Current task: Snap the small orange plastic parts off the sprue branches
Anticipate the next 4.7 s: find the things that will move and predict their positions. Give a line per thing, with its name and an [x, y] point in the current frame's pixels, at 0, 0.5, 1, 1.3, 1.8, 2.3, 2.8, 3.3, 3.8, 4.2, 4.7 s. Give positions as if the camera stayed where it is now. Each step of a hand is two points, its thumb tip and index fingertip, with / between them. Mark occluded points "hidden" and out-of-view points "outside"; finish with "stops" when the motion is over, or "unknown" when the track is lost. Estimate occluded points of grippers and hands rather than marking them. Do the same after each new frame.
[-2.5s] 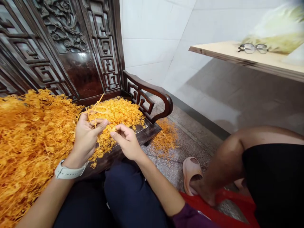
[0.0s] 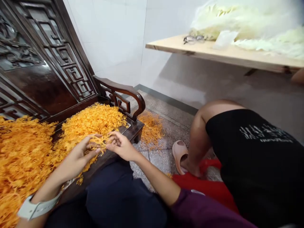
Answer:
orange plastic sprue branch: [100, 141] [135, 123] [159, 111] hidden hidden hidden hidden hidden hidden hidden hidden
left hand: [103, 148]/[100, 136] [103, 160]/[101, 138] unknown
right hand: [104, 148]/[105, 136] [135, 131]/[136, 133] [162, 114]/[161, 114] [147, 141]/[149, 140] [119, 154]/[121, 156] [74, 188]/[75, 190] [66, 191]/[68, 189] [58, 192]/[67, 181] [56, 197]/[64, 186] unknown

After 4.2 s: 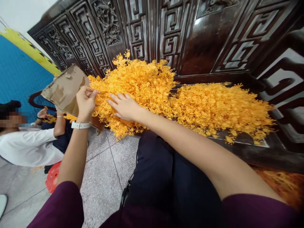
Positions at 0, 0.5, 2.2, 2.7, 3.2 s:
orange plastic sprue branch: [104, 94] [95, 94] hidden [103, 76] [116, 75]
left hand: [97, 91]/[94, 92] [75, 88]/[69, 92] unknown
right hand: [116, 113]/[110, 100] [116, 99]/[118, 97] [120, 101]/[118, 97] [104, 71]/[108, 69] [114, 88]/[116, 85]

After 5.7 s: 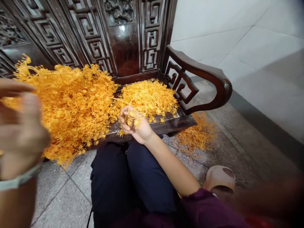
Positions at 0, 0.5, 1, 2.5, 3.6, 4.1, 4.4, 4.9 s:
orange plastic sprue branch: [128, 114] [144, 118] [156, 115] [148, 117] [134, 105] [137, 113] [138, 118] [144, 115]
right hand: [123, 112]/[124, 115] [140, 118]/[140, 121] [171, 108]/[172, 100] [180, 94]/[175, 90] [220, 160]/[211, 161] [166, 101]/[166, 97] [151, 108]/[152, 103] [166, 118]/[164, 122]

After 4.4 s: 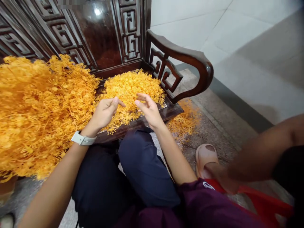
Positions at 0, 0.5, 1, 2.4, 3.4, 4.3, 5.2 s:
orange plastic sprue branch: [121, 114] [128, 109] [113, 109] [107, 102] [121, 117] [127, 113] [125, 118]
left hand: [121, 97]/[124, 109] [122, 100]/[122, 109] [102, 86]/[107, 100] [99, 83]/[105, 100] [127, 100]/[124, 115] [131, 102]/[122, 111] [127, 96]/[127, 109]
right hand: [135, 101]/[136, 95] [151, 109]/[150, 114] [161, 174]/[160, 179] [133, 156]/[134, 165] [127, 108]/[124, 100] [135, 93]/[140, 95] [160, 92]/[160, 96]

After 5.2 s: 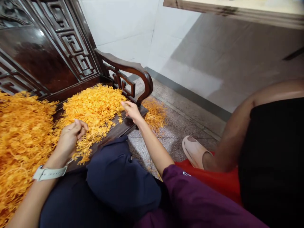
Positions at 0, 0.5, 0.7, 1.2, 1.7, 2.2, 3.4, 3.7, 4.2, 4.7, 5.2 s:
orange plastic sprue branch: [86, 141] [98, 135] [96, 136] [91, 136] [89, 139] [84, 142] [86, 141] [88, 143] [92, 138] [90, 141] [71, 140]
left hand: [82, 118]/[87, 130] [97, 120]/[101, 129] [95, 121]/[91, 136] [93, 122]/[92, 119] [87, 120]/[91, 125] [84, 120]/[85, 128] [87, 123]/[90, 125] [91, 124]/[94, 129] [86, 126]/[89, 133] [85, 130]/[98, 126] [61, 123]/[70, 126]
right hand: [120, 103]/[122, 107] [108, 110]/[106, 115] [95, 121]/[98, 119] [92, 121]/[92, 123] [93, 125]/[93, 123] [87, 136]/[91, 132] [97, 113]/[93, 121] [96, 118]/[98, 119] [102, 125]/[110, 121] [106, 123]/[116, 122] [118, 108]/[119, 104]

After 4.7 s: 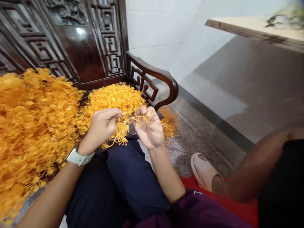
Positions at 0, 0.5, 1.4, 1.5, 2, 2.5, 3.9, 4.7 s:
orange plastic sprue branch: [121, 129] [102, 124] [105, 117] [104, 117] [99, 101] [66, 77] [95, 105] hidden
left hand: [116, 118]/[126, 118] [99, 107]/[102, 111] [101, 93]/[102, 90] [101, 92]/[103, 89] [96, 98]/[88, 92] [53, 65]/[45, 74] [99, 107]/[93, 104] unknown
right hand: [144, 115]/[147, 117] [151, 105]/[151, 102] [105, 102]/[111, 103] [107, 99]/[113, 100] [114, 75]/[123, 82] [119, 132]/[120, 138] [100, 108]/[103, 108] [118, 100]/[117, 101]

